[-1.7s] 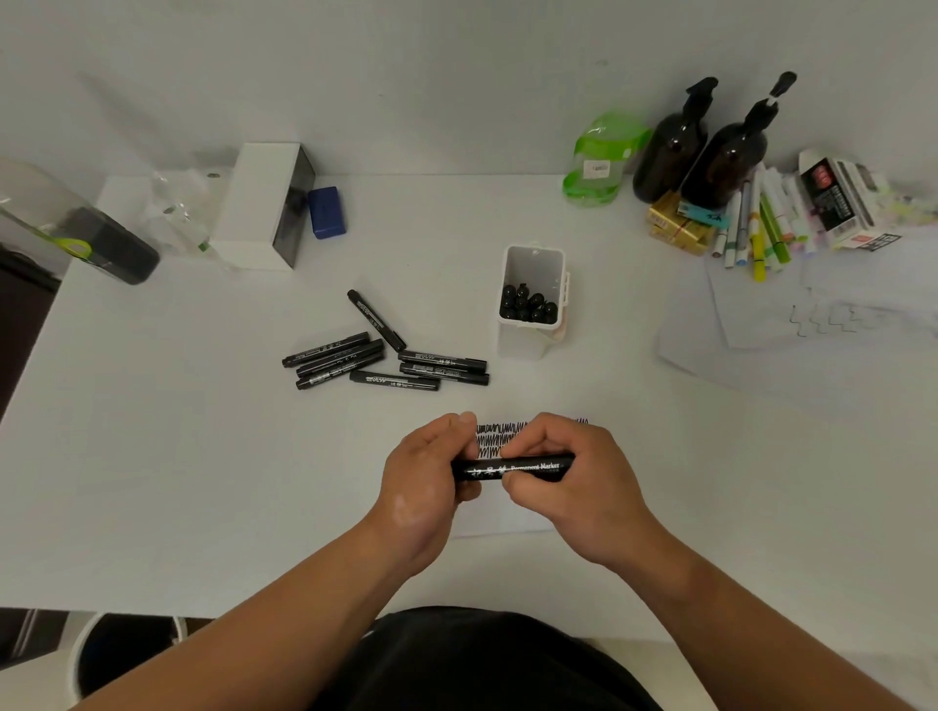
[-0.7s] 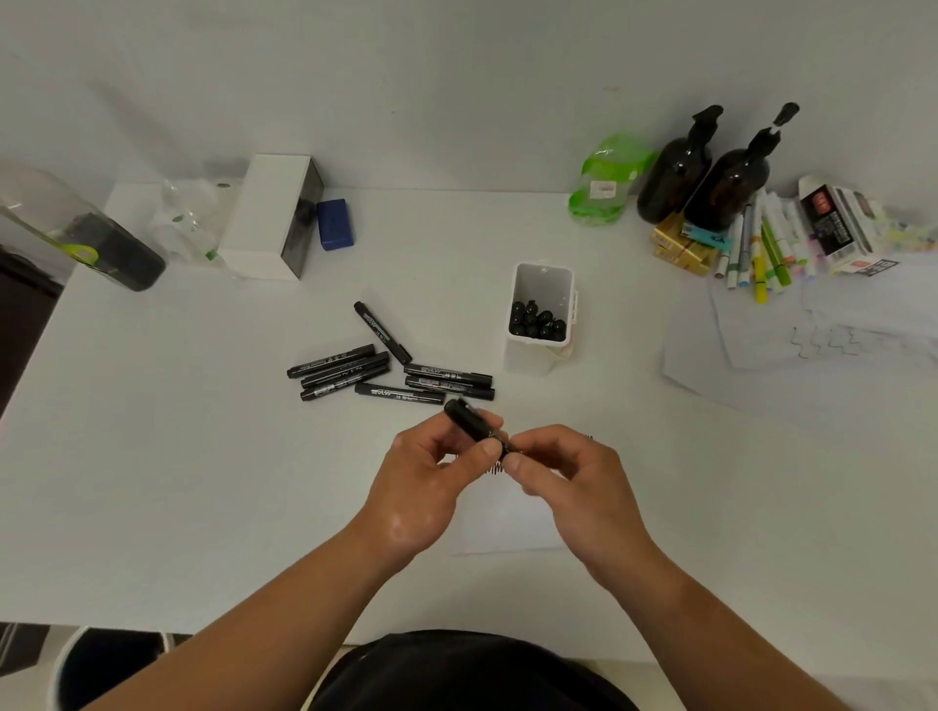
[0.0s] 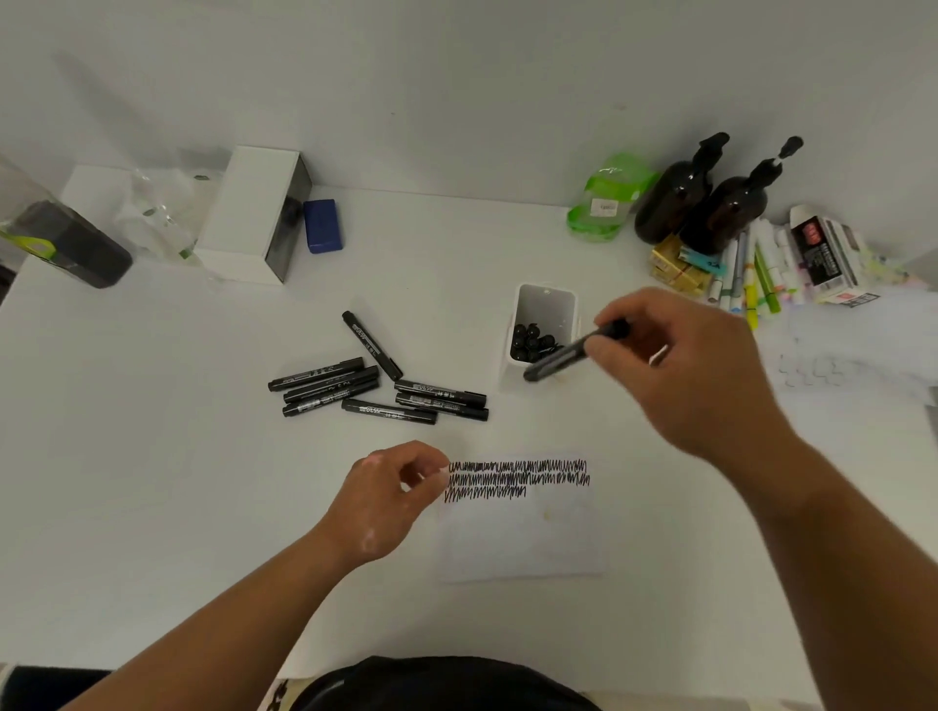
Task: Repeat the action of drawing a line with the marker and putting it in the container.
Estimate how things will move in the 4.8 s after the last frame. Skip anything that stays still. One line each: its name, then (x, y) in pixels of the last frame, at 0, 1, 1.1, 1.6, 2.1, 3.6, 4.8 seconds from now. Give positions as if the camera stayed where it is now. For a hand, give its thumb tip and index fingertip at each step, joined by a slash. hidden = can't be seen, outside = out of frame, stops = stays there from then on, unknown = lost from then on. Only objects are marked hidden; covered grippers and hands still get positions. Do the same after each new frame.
black permanent marker: (576, 350) (546, 340) hidden hidden hidden hidden hidden
black permanent marker: (390, 410) (390, 410) (390, 410) (394, 426) (448, 500) (583, 503) (572, 506)
left hand: (442, 475)/(448, 470) (403, 463)/(409, 458) (390, 449)/(398, 442) (388, 428)/(394, 415) (449, 509)/(446, 501) (483, 532)/(476, 487) (472, 524)/(466, 467)
right hand: (588, 341)/(596, 332) (564, 336)/(551, 333) (566, 332)/(548, 322) (556, 438)/(543, 429) (493, 524)/(492, 506) (565, 498)/(556, 486) (546, 504)/(550, 499)

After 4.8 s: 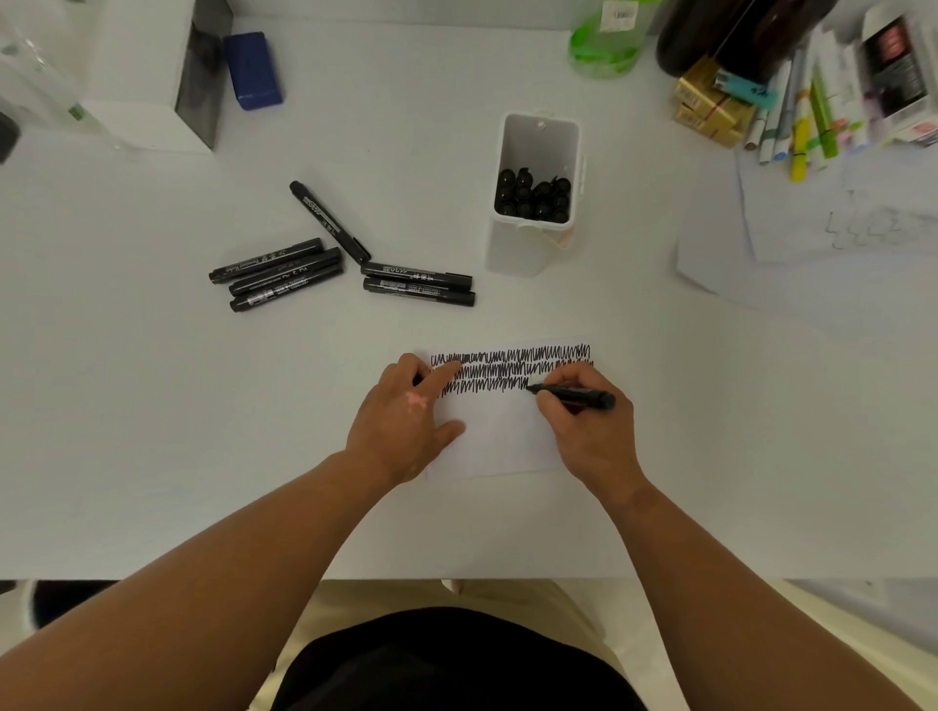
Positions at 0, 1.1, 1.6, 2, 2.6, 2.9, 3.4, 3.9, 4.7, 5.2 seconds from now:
black permanent marker: (573, 394) (599, 397) (555, 383) (517, 398) (529, 366) (529, 361) (478, 333) (593, 156) (510, 159) hidden
left hand: (460, 421)/(451, 360) (410, 428)/(404, 401) (416, 399)/(437, 389) (448, 387)/(458, 395) (489, 306)/(488, 325) (513, 312)/(496, 296) (485, 332)/(488, 305) (438, 341)/(444, 329) (379, 354)/(386, 347) (377, 323)/(384, 314)
right hand: (543, 395)/(547, 388) (561, 400)/(568, 394) (540, 375)/(538, 376) (501, 408)/(493, 377) (522, 389)/(516, 356) (515, 385)/(519, 363) (497, 351)/(503, 323) (624, 134)/(629, 124) (518, 145)/(512, 155) (548, 133)/(537, 125)

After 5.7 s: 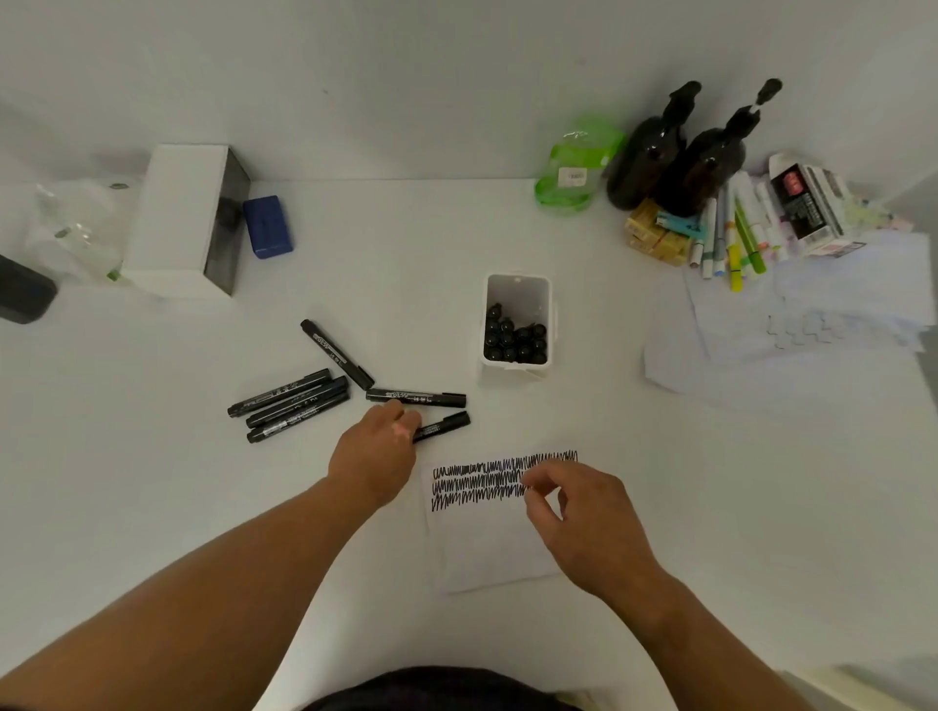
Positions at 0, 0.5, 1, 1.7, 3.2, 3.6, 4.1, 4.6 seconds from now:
black permanent marker: (422, 432) (463, 490) (499, 515) (543, 539) (581, 501) (583, 503) (598, 505) (546, 507)
left hand: (402, 438)/(411, 428) (474, 522)/(474, 506) (468, 524)/(461, 503) (541, 555)/(523, 543) (485, 534)/(471, 469) (485, 534)/(472, 467) (452, 532)/(438, 497) (453, 529)/(463, 505)
right hand: (527, 490)/(518, 487) (488, 524)/(482, 508) (526, 519)/(522, 509) (527, 530)/(537, 539) (555, 502)/(554, 496) (558, 508)/(554, 503) (573, 508)/(567, 493) (543, 506)/(535, 501)

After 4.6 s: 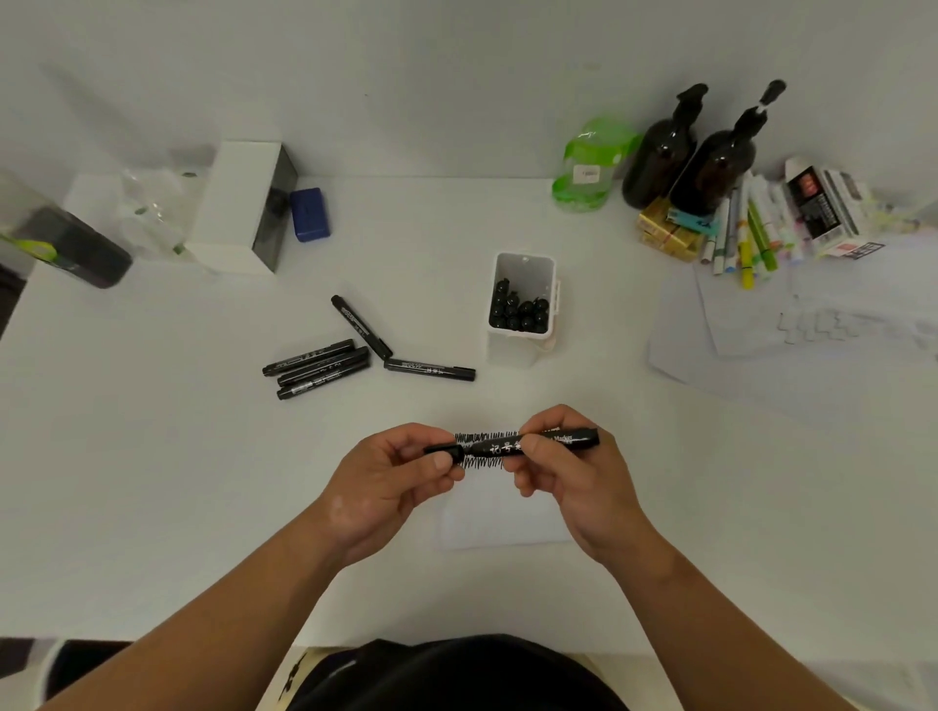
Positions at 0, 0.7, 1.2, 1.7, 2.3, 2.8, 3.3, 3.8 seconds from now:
black permanent marker: (528, 443) (484, 463) (506, 450) (473, 414) (544, 285) (523, 280) (514, 297) hidden
black permanent marker: (429, 369) (429, 369) (429, 369) (429, 369) (429, 369) (429, 369) (429, 369) (430, 389)
left hand: (445, 462)/(456, 443) (442, 403)/(461, 427) (492, 420)/(497, 418) (487, 411)/(489, 396) (434, 433)/(433, 413) (411, 431)/(414, 424) (408, 397)/(413, 386) (414, 389)/(422, 386)
right hand: (524, 439)/(519, 438) (481, 473)/(475, 459) (508, 459)/(506, 443) (505, 426)/(502, 415) (555, 271)/(559, 265) (524, 271)/(520, 264) (524, 283)/(522, 289) (536, 373)/(532, 370)

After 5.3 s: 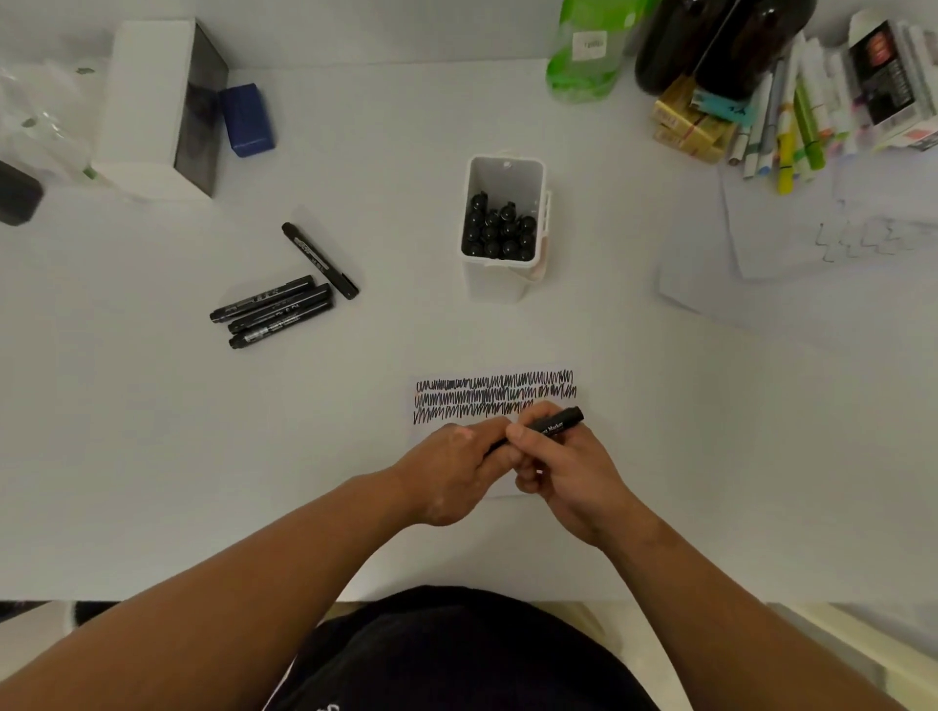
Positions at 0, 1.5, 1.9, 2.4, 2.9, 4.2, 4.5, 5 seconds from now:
black permanent marker: (528, 432) (582, 413) (583, 417) (610, 414) (583, 433) (452, 464) (452, 458) (457, 442)
left hand: (518, 444)/(510, 457) (489, 430)/(479, 367) (489, 428)/(479, 365) (490, 434)/(482, 368) (407, 455)/(436, 412) (405, 400)/(403, 449) (410, 394)/(392, 443) (432, 380)/(401, 414)
right hand: (505, 430)/(516, 437) (552, 411)/(552, 402) (555, 417)/(552, 410) (574, 408)/(576, 401) (554, 436)/(556, 427) (450, 467)/(441, 449) (450, 462)/(443, 453) (449, 440)/(448, 430)

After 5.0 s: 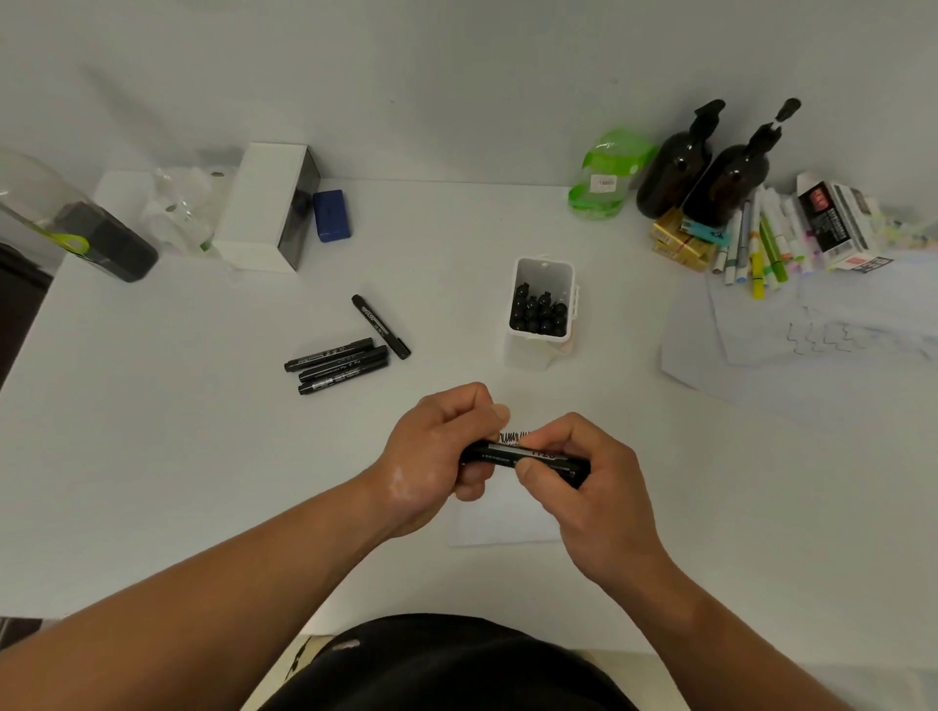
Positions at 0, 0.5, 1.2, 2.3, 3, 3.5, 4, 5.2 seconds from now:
black permanent marker: (525, 459) (490, 416) (600, 253) hidden hidden hidden hidden hidden
black permanent marker: (381, 327) (381, 327) (381, 327) (381, 325) (447, 346) (495, 468) (534, 487) (612, 468)
left hand: (506, 413)/(479, 439) (498, 417)/(501, 398) (460, 424)/(461, 411) (367, 330)/(384, 318) (448, 353)/(446, 344) (469, 471)/(470, 450) (527, 493)/(513, 504) (528, 491)/(525, 431)
right hand: (516, 459)/(518, 450) (517, 435)/(518, 428) (616, 235)/(615, 230) (556, 271)/(547, 264) (517, 418)/(509, 408) (508, 486)/(498, 457) (511, 481)/(522, 490) (585, 467)/(585, 458)

